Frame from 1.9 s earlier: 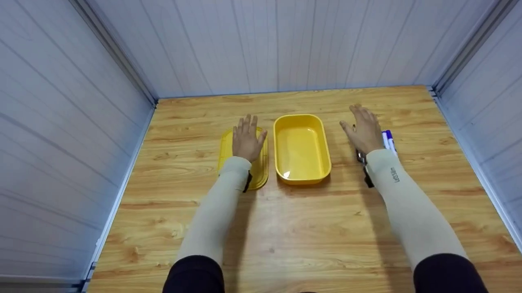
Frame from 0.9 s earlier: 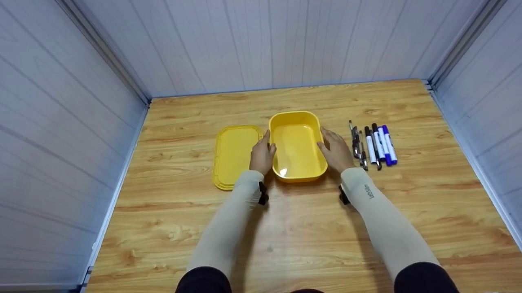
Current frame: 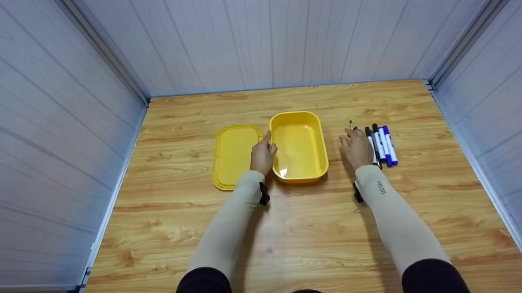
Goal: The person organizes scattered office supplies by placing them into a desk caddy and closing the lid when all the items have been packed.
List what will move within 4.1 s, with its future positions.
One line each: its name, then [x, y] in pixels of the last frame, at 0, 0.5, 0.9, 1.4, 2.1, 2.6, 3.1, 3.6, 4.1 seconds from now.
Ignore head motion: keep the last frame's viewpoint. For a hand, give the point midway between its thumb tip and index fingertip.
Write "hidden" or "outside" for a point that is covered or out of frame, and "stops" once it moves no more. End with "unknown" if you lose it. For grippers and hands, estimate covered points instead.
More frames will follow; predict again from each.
right hand: [340, 131] [352, 138] [350, 140] [349, 142] [350, 145] [350, 143] [348, 142] stops

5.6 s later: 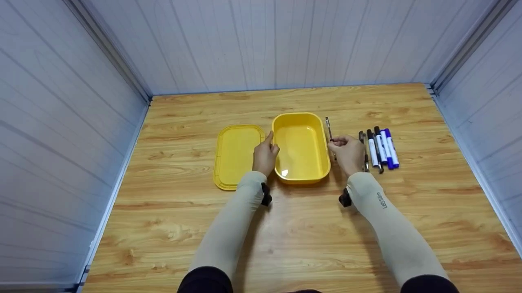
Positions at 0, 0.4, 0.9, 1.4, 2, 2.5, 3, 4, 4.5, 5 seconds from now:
slim black pen with silver end: [331, 138] [324, 139] [314, 137] [301, 139] [287, 141] [282, 145] [280, 150] stops
right hand: [328, 140] [321, 141] [311, 140] [299, 142] [283, 142] [280, 147] [278, 152] stops

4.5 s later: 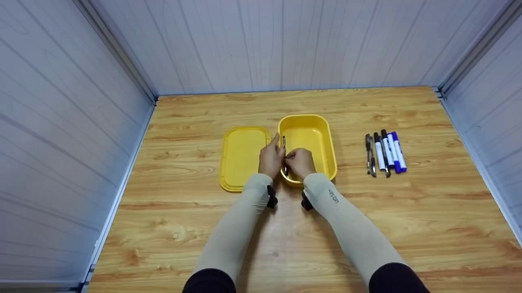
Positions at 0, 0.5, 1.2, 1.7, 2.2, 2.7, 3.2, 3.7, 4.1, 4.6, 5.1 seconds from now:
right hand: [282, 158] [284, 156] [298, 138] [326, 124] [358, 127] [369, 142] [366, 146] [364, 147] [364, 150] stops

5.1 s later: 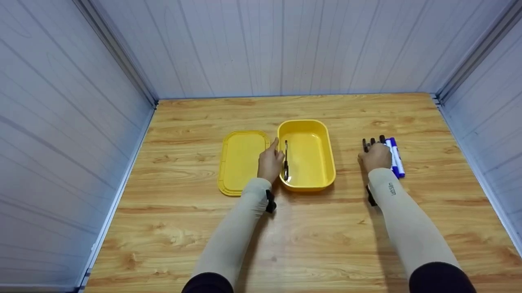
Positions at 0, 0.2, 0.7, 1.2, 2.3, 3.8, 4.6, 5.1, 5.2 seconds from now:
black capped pen with clear barrel: [366, 158] [366, 157] [363, 153] [364, 153] [357, 151] [336, 150] [324, 150] [315, 151] [313, 151]
right hand: [360, 157] [358, 155] [354, 148] [357, 146] [352, 144] [332, 143] [320, 144] [311, 145] [309, 145]

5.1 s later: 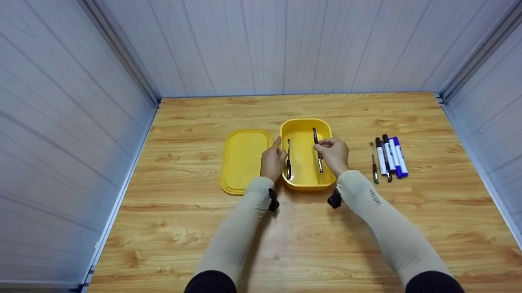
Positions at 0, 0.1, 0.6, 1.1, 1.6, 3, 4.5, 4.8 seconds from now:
black capped pen with clear barrel: [318, 150] [315, 150] [308, 155] [303, 155] [297, 160] [292, 162] stops
right hand: [313, 144] [311, 144] [304, 148] [300, 149] [294, 154] [290, 157] [372, 140] [371, 148]

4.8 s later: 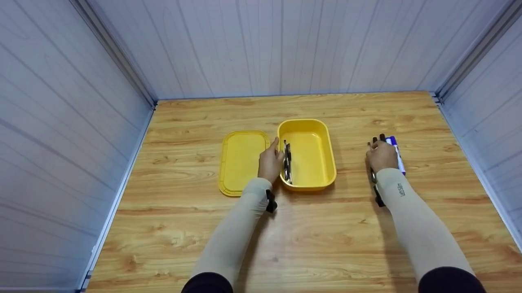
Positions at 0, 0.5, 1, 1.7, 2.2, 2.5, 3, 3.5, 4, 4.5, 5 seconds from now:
clear pen with black grip: [371, 164] [371, 164] [368, 161] [366, 161] [361, 159] [358, 158] [350, 156] [340, 152] [328, 152] [316, 155] [305, 159]
right hand: [369, 148] [366, 153] [366, 155] [362, 150] [355, 147] [351, 145] [344, 143] [334, 140] [322, 139] [310, 143] [300, 147]

